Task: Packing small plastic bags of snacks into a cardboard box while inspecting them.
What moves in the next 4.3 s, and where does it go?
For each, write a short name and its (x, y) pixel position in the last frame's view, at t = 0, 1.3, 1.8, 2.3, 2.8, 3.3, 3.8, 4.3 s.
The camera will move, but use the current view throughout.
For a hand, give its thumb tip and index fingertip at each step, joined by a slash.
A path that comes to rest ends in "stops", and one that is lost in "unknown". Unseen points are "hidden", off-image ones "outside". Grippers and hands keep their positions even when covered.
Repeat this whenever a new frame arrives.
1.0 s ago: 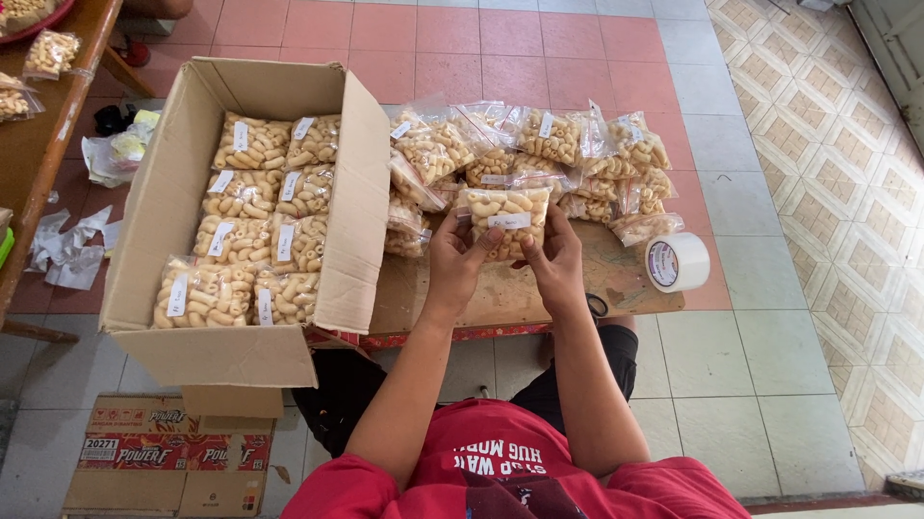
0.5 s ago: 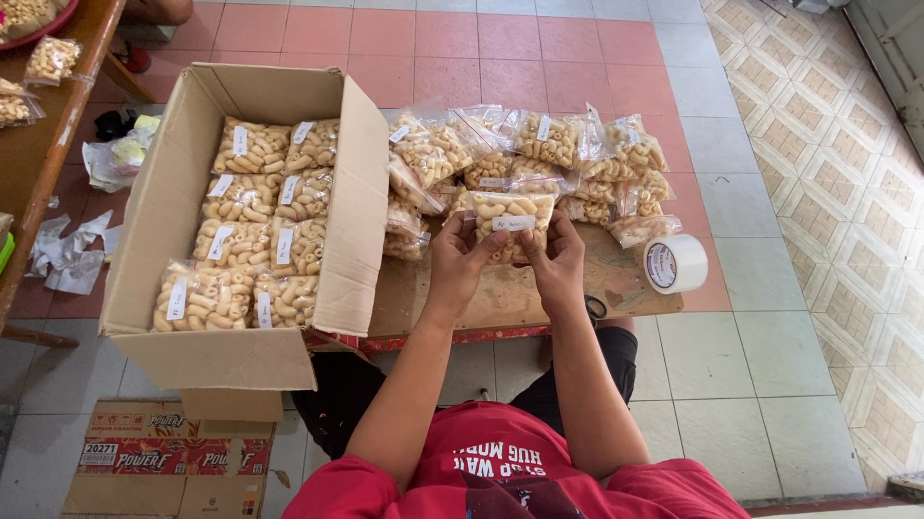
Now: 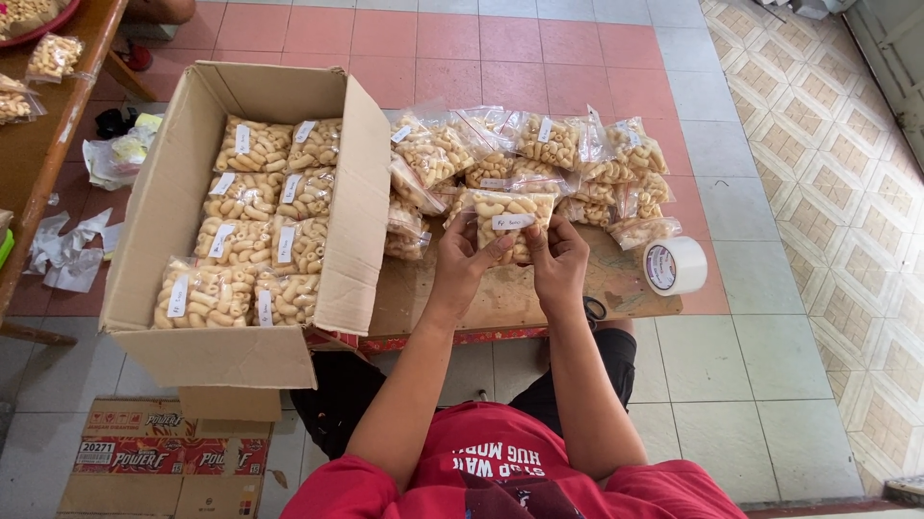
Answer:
labeled clear bag of snacks: (510, 225) (510, 228) (501, 225) (512, 218) (514, 218) (476, 200) (307, 185) (201, 196)
left hand: (514, 236)/(494, 204) (511, 236)/(492, 209) (500, 221)/(482, 209) (513, 237)/(489, 199) (516, 239)/(492, 203) (475, 219)/(450, 187) (308, 217)/(220, 182) (228, 231)/(164, 203)
right hand: (538, 222)/(532, 217) (524, 227)/(527, 215) (516, 234)/(517, 216) (527, 228)/(527, 219) (524, 221)/(544, 184) (489, 200)/(500, 168) (324, 173)/(332, 129) (202, 189)/(198, 150)

